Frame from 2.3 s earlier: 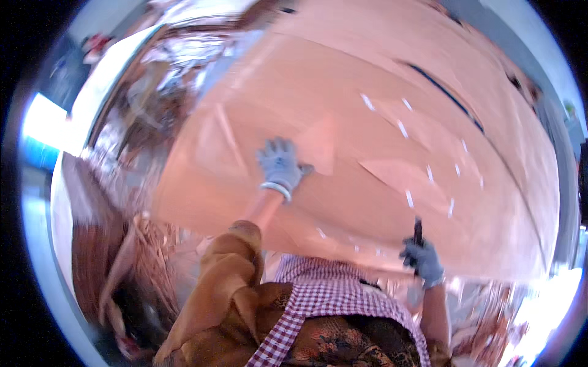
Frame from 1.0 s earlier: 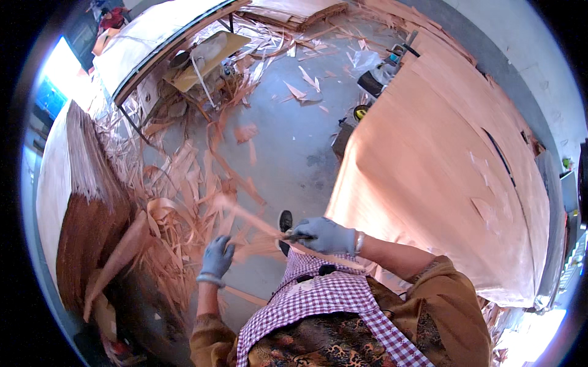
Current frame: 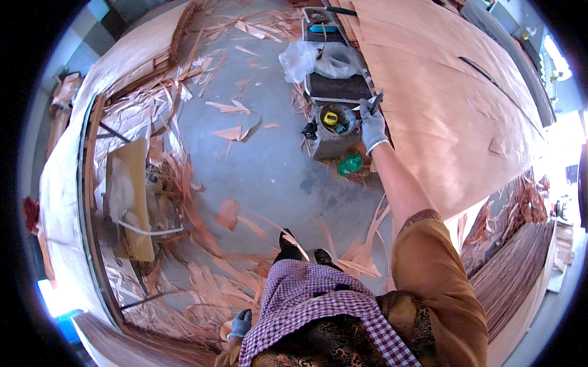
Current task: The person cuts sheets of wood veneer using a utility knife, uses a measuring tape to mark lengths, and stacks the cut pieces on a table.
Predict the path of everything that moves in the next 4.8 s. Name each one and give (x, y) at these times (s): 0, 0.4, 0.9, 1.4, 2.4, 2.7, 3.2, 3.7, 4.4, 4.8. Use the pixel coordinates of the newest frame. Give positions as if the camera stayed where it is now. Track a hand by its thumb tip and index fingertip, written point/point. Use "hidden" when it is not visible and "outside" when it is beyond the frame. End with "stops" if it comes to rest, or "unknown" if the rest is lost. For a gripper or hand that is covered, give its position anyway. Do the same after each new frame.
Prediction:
black utility knife: (376, 104) (407, 181) (430, 303) (482, 289) (497, 144) (496, 146) (488, 145) (489, 160) (509, 138) (517, 166)
small white tape strip: hidden hidden hidden hidden (494, 147) (493, 149) (507, 157) stops
small white tape strip: hidden hidden hidden hidden (497, 148) (497, 149) (490, 145) (492, 152) (500, 136) hidden
left hand: (251, 313)/(252, 312) (234, 268)/(237, 267) (419, 305)/(418, 305) (472, 264)/(477, 259) (486, 193)/(486, 182) (490, 163)/(489, 153) (490, 161)/(491, 151) (487, 164)/(489, 155) (498, 153)/(496, 138) (497, 151)/(497, 141)
right hand: (365, 103)/(365, 100) (351, 128)/(345, 125) (423, 316)/(422, 307) (478, 293)/(477, 286) (496, 146)/(493, 152) (495, 149)/(492, 155) (486, 152)/(484, 151) (491, 161)/(489, 162) (507, 145)/(504, 146) (518, 168)/(509, 166)

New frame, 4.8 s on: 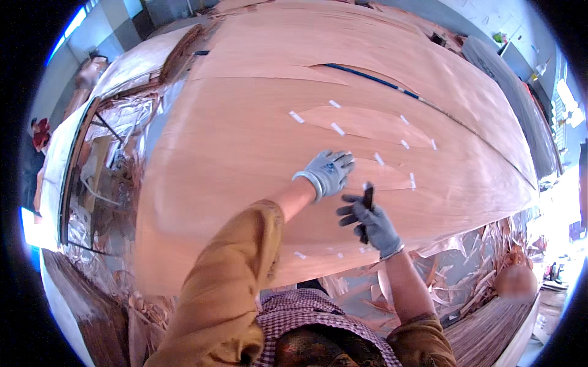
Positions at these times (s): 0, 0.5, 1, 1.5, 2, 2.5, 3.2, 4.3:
black utility knife: (367, 202) (225, 204) (226, 217) (231, 230) (145, 149) (170, 92) (208, 56) (162, 76)
long blue rod with black handle: (401, 89) (401, 89) (401, 89) (401, 89) (401, 89) (401, 89) (401, 89) (217, 34)
large split veneer sheet: (367, 46) (367, 46) (367, 46) (367, 46) (367, 46) (367, 46) (367, 46) (296, 35)
left hand: (341, 179)/(348, 164) (110, 266)/(111, 258) (117, 273)/(119, 268) (122, 245)/(124, 244) (118, 195)/(120, 196) (135, 134)/(139, 132) (165, 88)/(169, 89) (244, 7)/(248, 9)
right hand: (358, 205)/(348, 201) (221, 213)/(229, 215) (216, 230)/(227, 216) (222, 232)/(232, 227) (140, 154)/(143, 149) (163, 98)/(166, 96) (202, 56)/(206, 55) (164, 73)/(169, 73)

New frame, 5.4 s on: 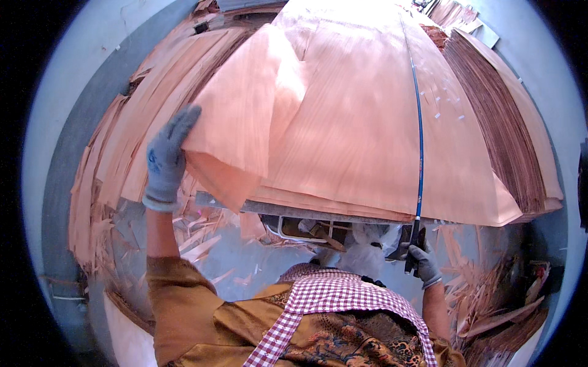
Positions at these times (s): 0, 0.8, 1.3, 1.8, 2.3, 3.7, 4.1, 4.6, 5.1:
black utility knife: (421, 240) (430, 241) (418, 245) (416, 239) (419, 243) (382, 296) (386, 301) (462, 289) (500, 259)
long blue rod with black handle: (420, 124) (427, 143) (426, 120) (421, 126) (424, 117) (307, 174) (323, 202) (457, 255) (498, 247)
veneer sheet with taped patches: (404, 115) (404, 115) (404, 115) (403, 114) (401, 112) (427, 120) (435, 132) (452, 145) (475, 150)
large split veneer sheet: (262, 92) (249, 125) (264, 85) (279, 46) stops
left hand: (179, 139)/(195, 112) (222, 184)/(221, 171) (251, 192)/(241, 181) (266, 175)/(267, 180) (287, 164)/(278, 168) (343, 135)/(327, 123) (379, 136)/(376, 137) (362, 191)/(359, 182) (493, 192)/(480, 176)
right hand: (413, 247)/(412, 236) (422, 242)/(416, 240) (410, 249)/(407, 246) (411, 243)/(407, 240) (412, 246)/(408, 243) (375, 304)/(376, 297) (382, 306)/(381, 301) (457, 292)/(462, 280) (499, 262)/(498, 249)

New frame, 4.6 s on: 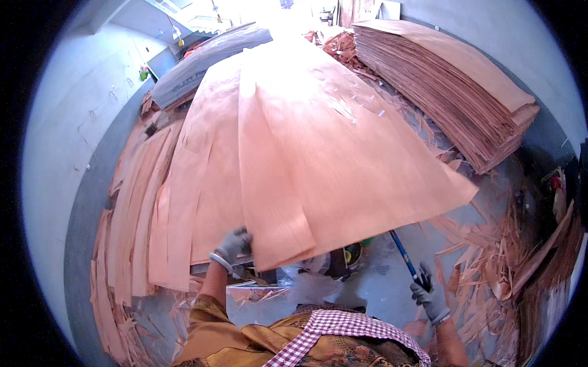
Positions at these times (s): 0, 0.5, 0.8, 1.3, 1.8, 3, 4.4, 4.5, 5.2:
black utility knife: (425, 278) (461, 224) (509, 189) (540, 146) (545, 113) (544, 100) (537, 105) stops
long blue rod with black handle: (399, 246) (447, 212) (495, 179) (531, 136) (540, 107) (541, 101) (539, 113) stops
veneer sheet with taped patches: (331, 147) (385, 131) (424, 113) (486, 85) (495, 73) (508, 84) (509, 81) (509, 81) (516, 96)
left hand: (255, 228)/(255, 222) (415, 159)/(395, 153) (471, 135)/(452, 127) (514, 99)/(503, 90) (523, 79)/(519, 76) (506, 110)/(502, 113) (506, 120)/(506, 123) stops
right hand: (415, 285)/(423, 268) (457, 230)/(453, 214) (506, 195)/(500, 186) (539, 147)/(533, 143) (546, 115)/(542, 114) (542, 100)/(540, 99) (536, 106)/(534, 105) stops

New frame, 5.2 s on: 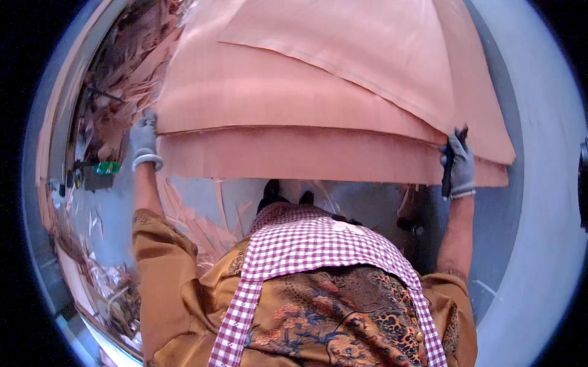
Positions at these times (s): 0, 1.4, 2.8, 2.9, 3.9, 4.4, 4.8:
black utility knife: (462, 137) (445, 144) (389, 72) (335, 49) (73, 198) (62, 130) (78, 88)
long blue rod with black handle: (448, 163) (436, 122) outside outside (50, 151) (55, 151) (61, 128)
veneer sheet with taped patches: (322, 55) (375, 7) outside stops
elongated veneer offcut: (74, 81) (74, 81) (74, 81) (74, 81) (74, 81) (74, 81) (82, 73)
left hand: (153, 112)/(152, 120) (272, 125)/(281, 102) (189, 210)/(187, 199) (169, 222)/(168, 215) (76, 232)/(78, 228) (67, 225)/(67, 225) (59, 215)/(59, 214)
right hand: (452, 136)/(452, 130) (428, 144)/(429, 151) (368, 80)/(373, 81) (312, 58)/(317, 59) (68, 198)/(70, 197) (61, 131)/(62, 133) (78, 96)/(79, 93)

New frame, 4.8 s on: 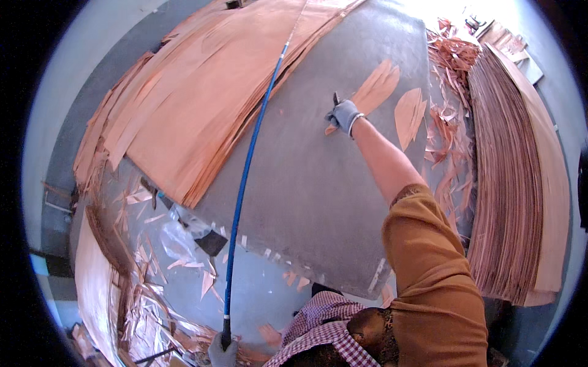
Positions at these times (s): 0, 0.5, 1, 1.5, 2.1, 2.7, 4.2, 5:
black utility knife: (337, 102) (461, 259) (225, 235) (197, 187) (188, 170) (134, 127) (120, 117) (250, 261)
long blue rod with black handle: (253, 142) (192, 160) (153, 193) (154, 165) (159, 112) (162, 91) (113, 167) (225, 296)
large split veneer sheet: (207, 78) (207, 78) (207, 78) (207, 78) (207, 78) (202, 89) (206, 90) (233, 108)
elongated veneer offcut: (372, 92) (472, 221) hidden hidden hidden hidden hidden hidden
leaf-shaped veneer offcut: (410, 117) (448, 230) hidden hidden hidden hidden hidden hidden
left hand: (234, 340)/(230, 334) (169, 302)/(168, 301) (142, 290)/(142, 283) (125, 253)/(128, 248) (126, 195)/(129, 192) (129, 185)/(129, 185) (115, 182)/(123, 181) (110, 170)/(116, 165)
right hand: (329, 115)/(331, 112) (453, 240)/(446, 241) (215, 236)/(216, 236) (193, 197)/(201, 189) (180, 180)/(184, 184) (131, 137)/(135, 125) (120, 122)/(123, 132) (238, 258)/(246, 256)

